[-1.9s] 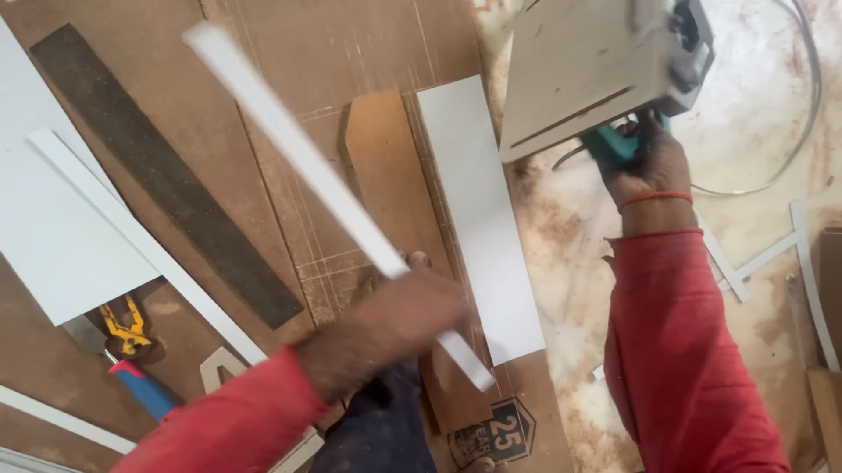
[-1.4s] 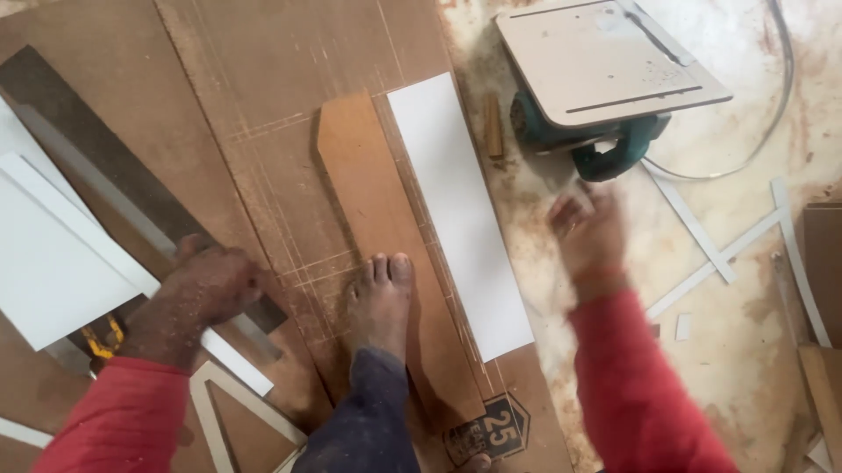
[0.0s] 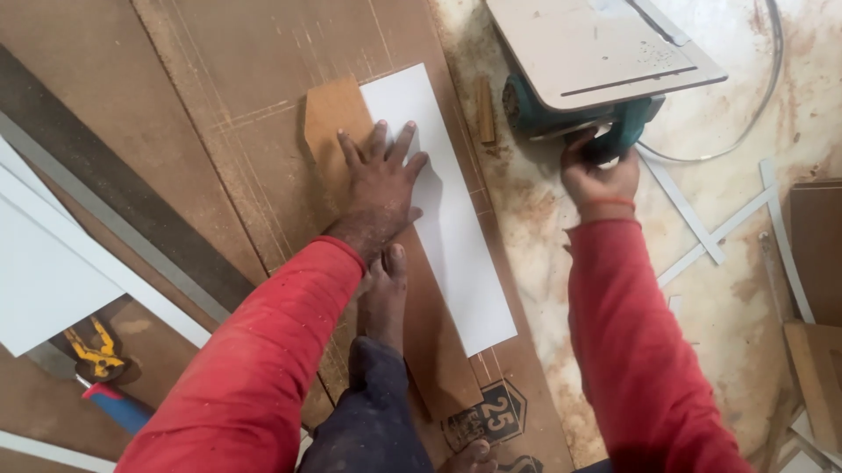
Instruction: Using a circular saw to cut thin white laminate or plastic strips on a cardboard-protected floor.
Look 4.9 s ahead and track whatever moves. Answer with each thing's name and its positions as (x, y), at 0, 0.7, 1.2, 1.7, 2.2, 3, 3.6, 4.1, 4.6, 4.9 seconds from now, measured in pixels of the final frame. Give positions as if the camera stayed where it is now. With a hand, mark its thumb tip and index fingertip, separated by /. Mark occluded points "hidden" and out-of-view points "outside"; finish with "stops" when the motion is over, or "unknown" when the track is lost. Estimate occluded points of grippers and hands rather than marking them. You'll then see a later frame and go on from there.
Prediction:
teal circular saw: (595, 72) (615, 293) (563, 386) (540, 378) (534, 366) (516, 263) (503, 208) (489, 200) (470, 166) (429, 75)
left hand: (419, 215)/(423, 157) (411, 216)/(410, 158) (410, 216)/(408, 157) (406, 213)/(403, 152) (400, 196)/(406, 152) (354, 147)/(389, 119) (353, 137)/(383, 112) (433, 318)/(444, 308) (455, 328)/(459, 309) (451, 335)/(459, 320)
right hand: (620, 130)/(600, 121) (640, 331)/(644, 296) (578, 462)/(580, 421) (554, 452)/(554, 414) (542, 437)/(544, 401) (514, 333)/(512, 302) (496, 276)/(495, 247) (488, 265)/(488, 238) (476, 230)/(479, 201) (435, 126)/(442, 101)

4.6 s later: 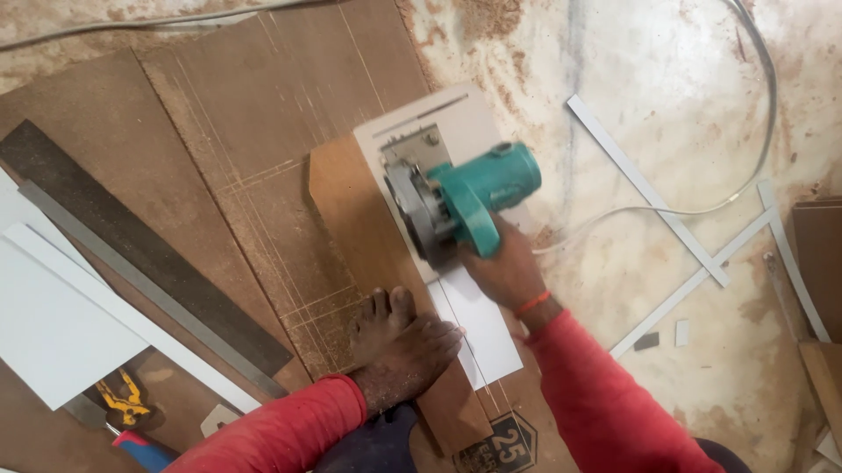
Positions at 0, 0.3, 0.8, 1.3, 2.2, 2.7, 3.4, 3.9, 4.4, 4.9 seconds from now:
teal circular saw: (451, 191) (408, 108) (494, 101) (569, 109) (590, 120) (590, 120) (599, 160) (581, 373) (548, 387) (532, 372)
white laminate sheet: (474, 322) (474, 322) (474, 322) (474, 322) (441, 245) (446, 243) (439, 235) (471, 333) stops
thin white strip with grey back: hidden hidden (413, 257) (428, 280) (150, 315) stops
left hand: (450, 344)/(453, 326) (448, 352)/(454, 336) (462, 335)/(458, 332) (466, 364)/(480, 358) (361, 279)/(357, 251) (413, 201)/(422, 145) (399, 199)/(382, 138) (393, 202)/(376, 144) (390, 204)/(373, 139) (386, 196)/(365, 132)
right hand: (465, 249)/(466, 220) (420, 152)/(425, 127) (558, 89)/(555, 97) (596, 163)/(594, 160) (472, 312)/(491, 284) (544, 258)/(524, 252) (661, 211)/(659, 207) (612, 434)/(615, 400) (572, 459)/(573, 424) (553, 440)/(550, 408)

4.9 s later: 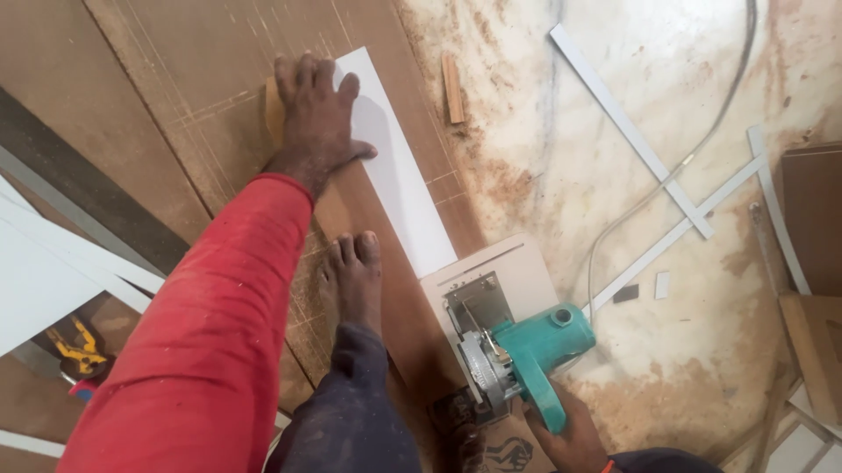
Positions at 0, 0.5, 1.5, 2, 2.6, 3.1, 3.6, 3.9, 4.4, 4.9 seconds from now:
teal circular saw: (509, 339) (470, 243) (443, 165) (439, 163) (441, 170) (440, 172) (492, 297) (517, 356) (495, 298) (455, 182)
left hand: (370, 155)/(349, 83) (320, 108)/(341, 78) (427, 305)/(435, 277) (357, 270)/(363, 270) (307, 145)/(344, 95) (308, 138)/(338, 97) (315, 126)/(338, 99) (315, 130)/(338, 94) (312, 133)/(342, 95) (296, 125)/(341, 96)
right hand: (528, 409)/(528, 379) (484, 309)/(486, 291) (455, 220)/(462, 208) (454, 222)/(459, 207) (454, 226)/(454, 212) (458, 231)/(458, 217) (513, 367)/(509, 341) (539, 426)/(536, 414) (514, 367)/(512, 340) (471, 247)/(472, 232)

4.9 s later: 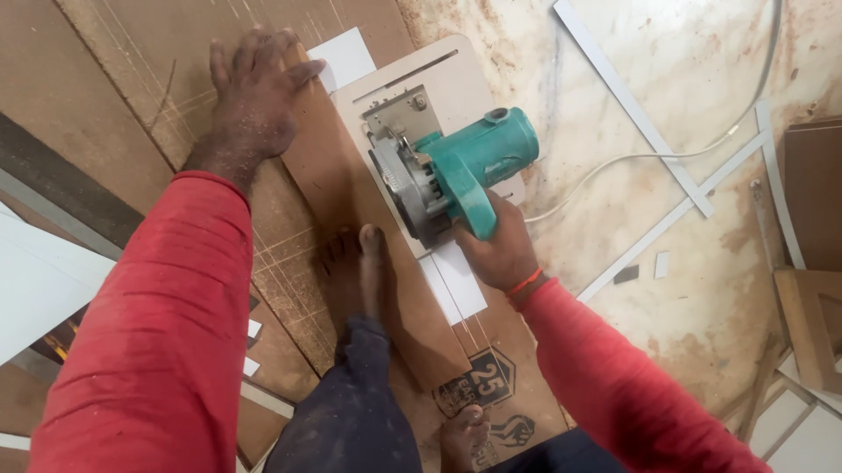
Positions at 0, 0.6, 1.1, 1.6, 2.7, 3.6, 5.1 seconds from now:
teal circular saw: (441, 155) (446, 166) (413, 117) (348, 12) (545, 65) (545, 65) (520, 335)
white laminate sheet: (454, 282) (454, 282) (454, 282) (454, 282) (454, 282) (380, 191) (368, 182)
thin white strip with grey back: hidden hidden hidden (377, 203) (355, 203) (10, 278) (10, 278)
left hand: (269, 98)/(317, 64) (422, 328)/(445, 311) (419, 313)/(427, 299) (418, 310)/(415, 305) (419, 325)/(435, 320) (351, 157)/(357, 110) (360, 142)/(339, 78)
right hand: (460, 225)/(462, 208) (464, 232)/(463, 220) (430, 177)/(434, 168) (359, 39)/(366, 32) (528, 188)/(499, 183) (428, 275)/(426, 228) (548, 391)/(550, 364)

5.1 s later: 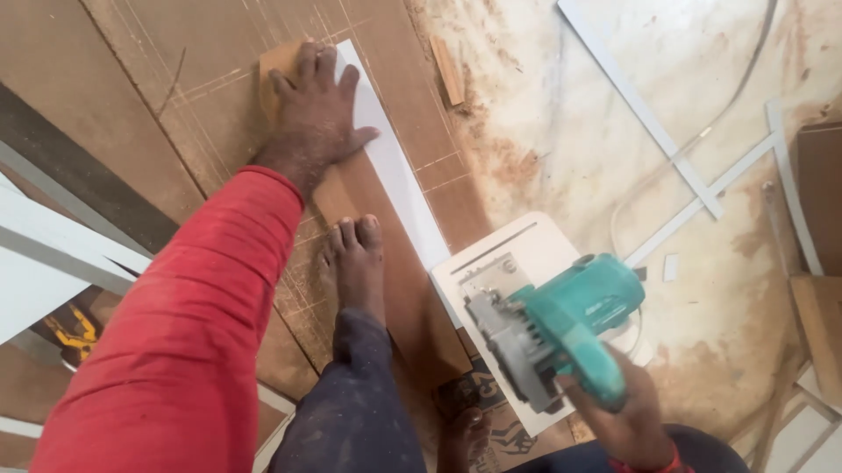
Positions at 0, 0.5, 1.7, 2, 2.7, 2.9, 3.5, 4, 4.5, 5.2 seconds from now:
teal circular saw: (542, 322) (526, 341) (488, 256) (456, 186) (448, 174) (444, 164) (426, 142) (423, 140) (370, 36) (563, 190)
left hand: (375, 134)/(354, 70) (389, 137)/(357, 74) (313, 108)/(332, 66) (308, 111)/(328, 66) (302, 81)/(324, 52) (302, 81)/(324, 52) (351, 217)/(368, 205) (421, 281)/(420, 257) (414, 290)/(418, 274) (392, 277)/(414, 256)
right hand: (566, 378)/(567, 352) (551, 420)/(549, 387) (498, 334)/(499, 302) (469, 264)/(465, 230) (460, 251)/(462, 216) (456, 244)/(458, 210) (445, 217)/(444, 191) (438, 211)/(440, 191) (381, 89)/(386, 65) (600, 230)/(595, 232)

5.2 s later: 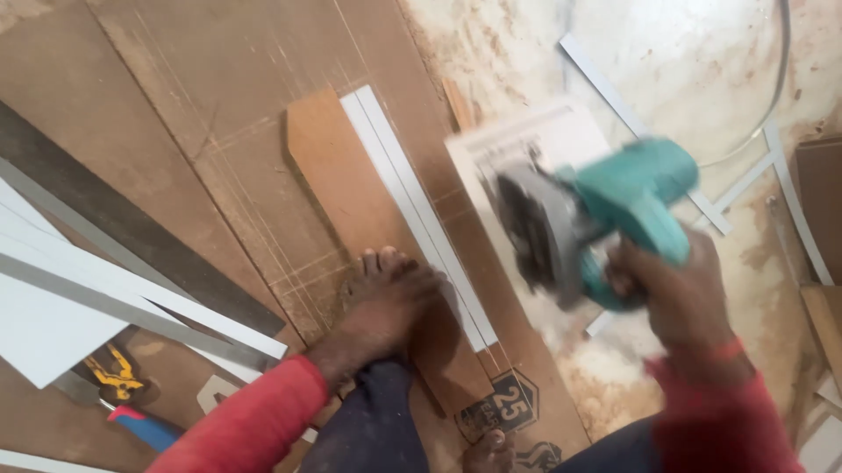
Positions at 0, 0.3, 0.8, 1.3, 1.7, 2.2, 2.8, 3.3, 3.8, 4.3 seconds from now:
teal circular saw: (579, 210) (601, 306) (549, 350) (533, 333) (504, 281) (511, 233) (651, 208) (566, 208) stops
thin white strip with grey back: (129, 313) (129, 313) (129, 313) (129, 313) (129, 313) (129, 313) (129, 313) (129, 313) (129, 313) (26, 349)
thin white strip with grey back: (412, 223) (412, 223) (412, 223) (412, 223) (412, 223) (412, 223) (406, 205) (406, 252) (141, 294) (64, 322)
left hand: (413, 299)/(433, 277) (387, 176)/(389, 145) (381, 153)/(362, 104) (368, 155)/(362, 114) (362, 151)/(360, 119) (353, 147)/(367, 137) (414, 223)/(432, 197) (416, 254)/(420, 236) (175, 286)/(158, 286) (55, 338)/(39, 321)
right hand: (619, 249)/(614, 251) (635, 375)/(623, 349) (584, 428)/(577, 401) (564, 408)/(559, 383) (530, 347)/(528, 319) (569, 268)/(562, 258) (668, 266)/(660, 259) (564, 289)/(572, 288) (491, 276)/(490, 297) (492, 273)/(486, 307)

